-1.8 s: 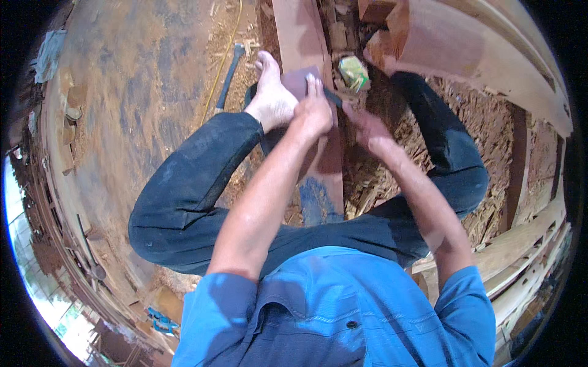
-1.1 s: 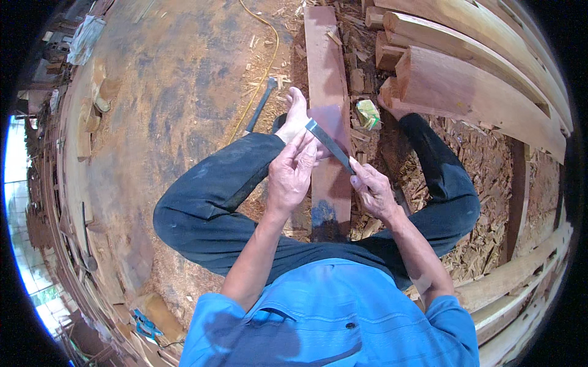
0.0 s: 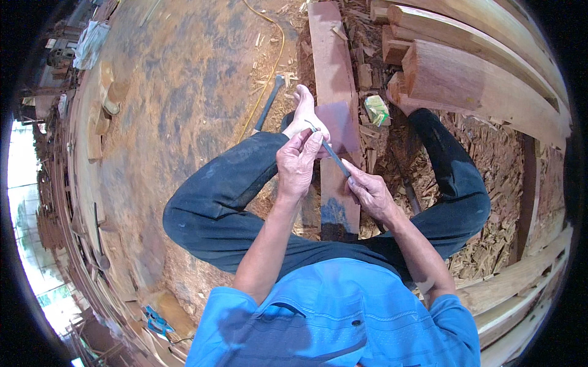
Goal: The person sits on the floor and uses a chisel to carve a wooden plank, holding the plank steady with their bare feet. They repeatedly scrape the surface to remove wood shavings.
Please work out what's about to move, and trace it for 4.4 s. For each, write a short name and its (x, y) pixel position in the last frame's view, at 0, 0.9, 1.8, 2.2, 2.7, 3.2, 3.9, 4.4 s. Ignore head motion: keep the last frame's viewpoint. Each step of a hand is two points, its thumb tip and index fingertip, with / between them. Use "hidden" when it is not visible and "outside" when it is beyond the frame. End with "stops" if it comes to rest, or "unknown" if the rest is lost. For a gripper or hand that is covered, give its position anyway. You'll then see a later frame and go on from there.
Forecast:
steel chisel with wooden handle: (336, 159) (346, 154) (356, 156) (370, 158) (360, 134) (354, 131) (356, 128) (352, 118)
left hand: (317, 135)/(320, 128) (327, 141)/(335, 130) (345, 148)/(352, 139) (368, 160)/(373, 146) (356, 134)/(361, 138) (348, 151)/(348, 128) (350, 139)/(346, 121) (345, 126)/(342, 109)
right hand: (350, 183)/(342, 161) (359, 175)/(356, 156) (363, 175)/(361, 155) (369, 173)/(368, 153) (370, 159)/(367, 139) (369, 154)/(361, 137) (368, 146)/(358, 129) (366, 138)/(354, 121)

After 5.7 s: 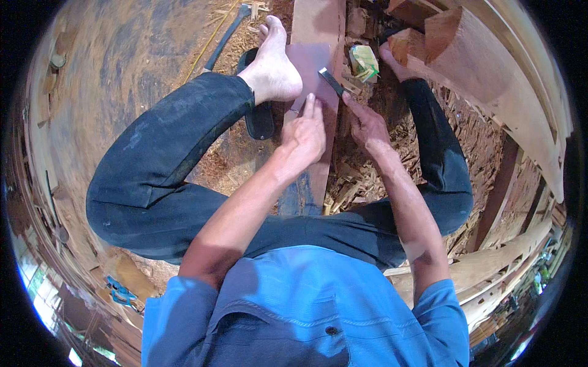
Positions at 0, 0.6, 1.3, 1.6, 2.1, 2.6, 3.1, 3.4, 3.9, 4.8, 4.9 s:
steel chisel with wooden handle: (337, 87) (334, 82) (333, 78) (332, 87) (324, 65) (331, 79) (330, 76) (331, 77) (338, 86) (332, 72) (332, 72)
purple sandpaper sheet: (310, 73) (312, 73) (318, 73) (318, 79) (316, 53) stops
left hand: (313, 130)/(314, 101) (300, 129)/(310, 101) (310, 112)/(321, 81) (315, 116)/(320, 86) (314, 101)/(307, 81) (327, 112)/(325, 84) (331, 109)/(326, 89) (325, 111)/(326, 87) (331, 119)/(332, 94) (325, 102)/(327, 70) (323, 98)/(325, 66)
right hand: (354, 120)/(343, 95) (346, 103)/(340, 85) (348, 108)/(339, 84) (347, 120)/(339, 95) (336, 90)/(330, 74) (347, 114)/(337, 87) (341, 112)/(339, 86) (349, 115)/(340, 87) (354, 121)/(345, 94) (347, 104)/(342, 78) (347, 100)/(338, 83)

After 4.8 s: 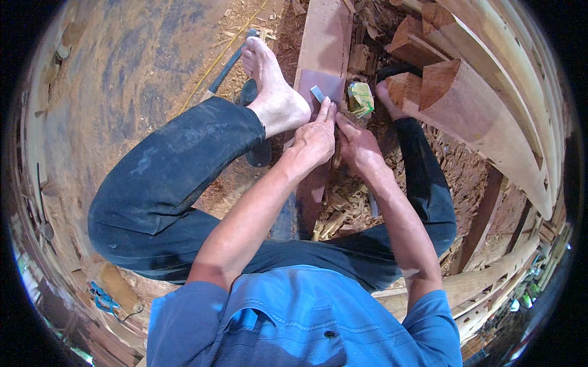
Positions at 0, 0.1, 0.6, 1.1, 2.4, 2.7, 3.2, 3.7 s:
steel chisel with wooden handle: (331, 107) (331, 108) (330, 108) (329, 94) (334, 107) (328, 90) (327, 113) (329, 107)
left hand: (322, 137)/(326, 105) (321, 133)/(324, 101) (319, 130)/(324, 99) (323, 117)/(322, 85) (325, 131)/(327, 98) (322, 111)/(322, 80) (318, 137)/(318, 103) (317, 134)/(321, 99)
right hand: (342, 139)/(339, 114) (343, 135)/(336, 119) (337, 126)/(332, 116) (335, 108)/(329, 99) (338, 125)/(332, 113) (334, 109)/(328, 97) (335, 132)/(325, 116) (331, 127)/(324, 110)

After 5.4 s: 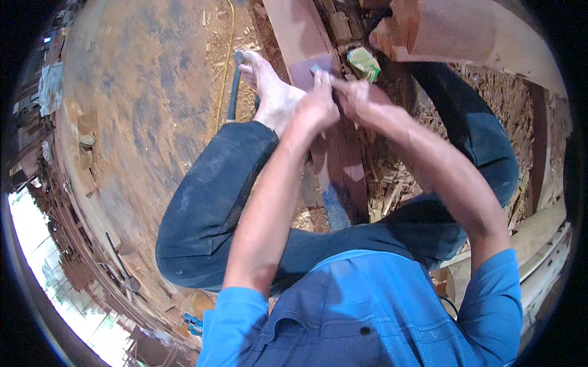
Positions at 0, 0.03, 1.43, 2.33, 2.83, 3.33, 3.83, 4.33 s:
steel chisel with wooden handle: (329, 78) (331, 83) (337, 84) (330, 80) (343, 103) (346, 122) (345, 114) (336, 88)
left hand: (330, 106)/(322, 76) (331, 111)/(324, 81) (335, 110)/(328, 81) (334, 110)/(325, 77) (337, 136)/(335, 101) (344, 151)/(338, 114) (343, 140)/(337, 104) (335, 120)/(329, 82)
right hand: (342, 99)/(332, 86) (344, 104)/(334, 90) (349, 100)/(338, 87) (345, 99)/(336, 86) (355, 127)/(347, 113) (358, 143)/(349, 125) (356, 133)/(348, 115) (345, 110)/(337, 94)

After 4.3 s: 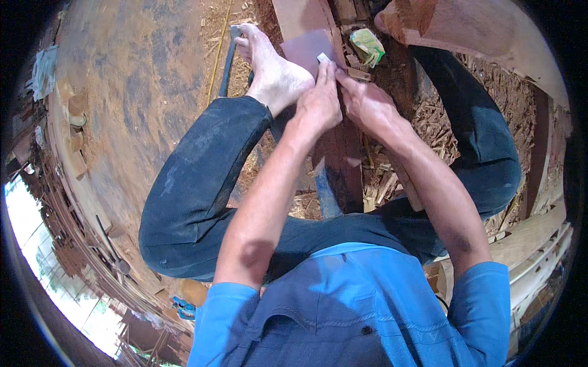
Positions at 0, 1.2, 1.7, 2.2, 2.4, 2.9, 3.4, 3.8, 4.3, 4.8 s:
steel chisel with wooden handle: (335, 71) (335, 72) (334, 74) (340, 95) (334, 71) (338, 76) (347, 100) (349, 99) (353, 93) (353, 90)
left hand: (332, 103)/(328, 64) (334, 103)/(328, 66) (331, 103)/(326, 67) (338, 119)/(333, 84) (334, 99)/(330, 64) (335, 107)/(330, 69) (341, 126)/(339, 88) (344, 127)/(343, 88) (349, 120)/(350, 83) (339, 119)/(339, 79)
right hand: (344, 93)/(336, 77) (348, 99)/(338, 78) (346, 99)/(337, 79) (353, 120)/(343, 93) (347, 95)/(337, 75) (350, 103)/(340, 81) (359, 124)/(351, 101) (360, 120)/(352, 100) (367, 121)/(358, 96) (365, 119)/(357, 93)

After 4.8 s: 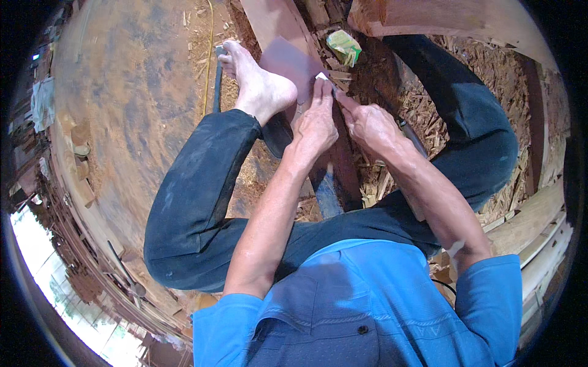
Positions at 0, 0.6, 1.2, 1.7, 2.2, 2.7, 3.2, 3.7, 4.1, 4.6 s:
steel chisel with wooden handle: (334, 90) (337, 100) (335, 96) (330, 81) (333, 95) (325, 95) (321, 79) (319, 83) (316, 86) (329, 102)
left hand: (326, 120)/(321, 81) (301, 130)/(303, 95) (330, 131)/(330, 93) (327, 118)/(326, 80) (328, 128)/(325, 89) (327, 124)/(317, 88) (319, 114)/(314, 80) (317, 117)/(310, 81) (318, 118)/(308, 83) (328, 130)/(318, 94)
right hand: (350, 116)/(339, 92) (350, 121)/(339, 103) (352, 121)/(341, 97) (346, 104)/(336, 88) (346, 117)/(337, 100) (344, 116)/(331, 96) (335, 101)/(327, 89) (333, 106)/(323, 93) (334, 112)/(320, 90) (340, 116)/(327, 99)

